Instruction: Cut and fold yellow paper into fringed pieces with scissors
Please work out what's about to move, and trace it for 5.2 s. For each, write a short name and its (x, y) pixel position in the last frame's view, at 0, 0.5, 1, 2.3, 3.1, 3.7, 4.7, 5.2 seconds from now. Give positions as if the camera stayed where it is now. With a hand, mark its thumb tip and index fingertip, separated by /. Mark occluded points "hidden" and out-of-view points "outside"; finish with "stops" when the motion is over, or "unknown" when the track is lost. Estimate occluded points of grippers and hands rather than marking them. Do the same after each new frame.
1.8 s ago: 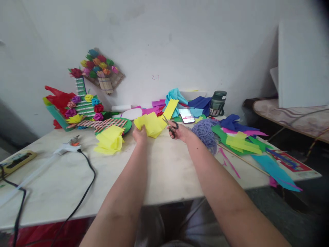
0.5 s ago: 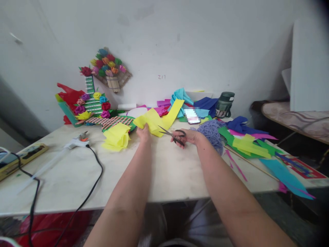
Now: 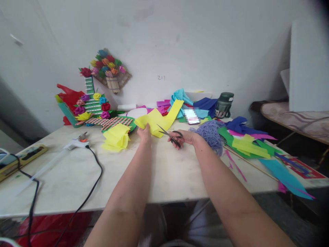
right hand: (169, 133)/(169, 142) (165, 132)/(165, 140) (165, 131)/(164, 139) stops

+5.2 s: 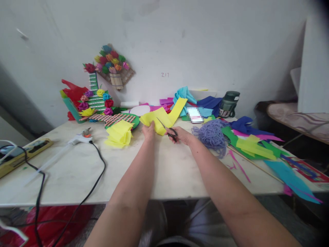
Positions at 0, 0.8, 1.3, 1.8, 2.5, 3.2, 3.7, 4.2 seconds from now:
left hand: (153, 121)/(151, 119) (155, 121)/(153, 119) (156, 121)/(155, 120) (155, 121)/(154, 120) (154, 121)/(152, 120) (156, 122)/(154, 120) (158, 121)/(157, 120) (159, 121)/(158, 120)

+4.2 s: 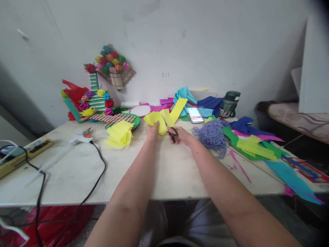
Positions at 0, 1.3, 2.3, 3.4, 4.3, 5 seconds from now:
left hand: (159, 121)/(158, 120) (161, 120)/(159, 119) (160, 119)/(158, 119) (163, 120)/(161, 120) (163, 120)/(162, 119) (166, 121)/(164, 121)

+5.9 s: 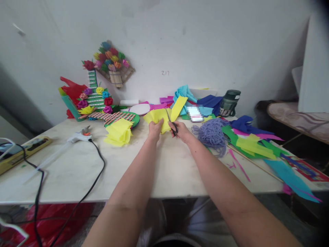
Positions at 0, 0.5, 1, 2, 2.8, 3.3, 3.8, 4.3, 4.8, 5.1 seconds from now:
black-handled scissors: (171, 124) (173, 124) (174, 123) (175, 123) (175, 123) (179, 124) (172, 125) (192, 123) (193, 126) (194, 128)
left hand: (165, 119)/(163, 119) (166, 120)/(165, 120) (167, 120)/(166, 120) (168, 122)/(168, 121) (168, 121)/(167, 120) (162, 120)/(160, 117) (158, 120)/(154, 118) (157, 119)/(153, 117) (160, 120)/(156, 117) (166, 123)/(164, 119)
right hand: (168, 122)/(171, 128) (170, 121)/(171, 128) (170, 121)/(172, 128) (173, 120)/(173, 126) (170, 121)/(173, 125) (175, 121)/(178, 121) (173, 131)/(176, 126) (194, 126)/(196, 124) unknown

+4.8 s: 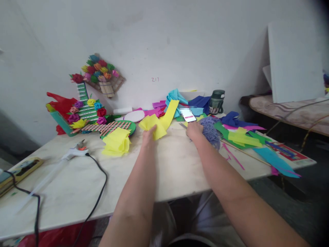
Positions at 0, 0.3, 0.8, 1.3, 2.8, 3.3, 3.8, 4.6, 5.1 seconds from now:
large yellow paper sheet: (155, 127) (161, 128) (164, 129) (164, 129) hidden (165, 131) (166, 129) stops
yellow paper square: hidden hidden hidden hidden (153, 120) (137, 114) (113, 129) (115, 138) (115, 138)
left hand: (156, 125)/(153, 123) (163, 127)/(161, 123) (165, 129)/(163, 125) (159, 127)/(158, 127) (148, 121)/(149, 121) (129, 119)/(133, 122) (105, 134)/(105, 135) (151, 128)/(149, 128) (150, 131)/(151, 132)

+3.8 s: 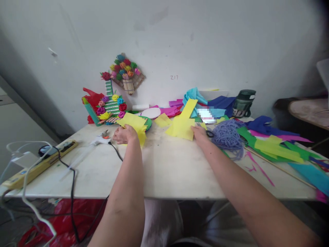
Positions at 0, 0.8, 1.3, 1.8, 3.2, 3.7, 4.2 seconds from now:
stack of yellow paper pieces: (136, 133) (136, 133) (136, 133) (136, 133) (134, 134) (132, 133) (124, 116)
yellow paper square: (132, 123) (133, 131) (133, 131) (133, 131) hidden hidden hidden
left hand: (125, 126)/(125, 128) (166, 125)/(164, 125) (165, 128)/(166, 130) unknown

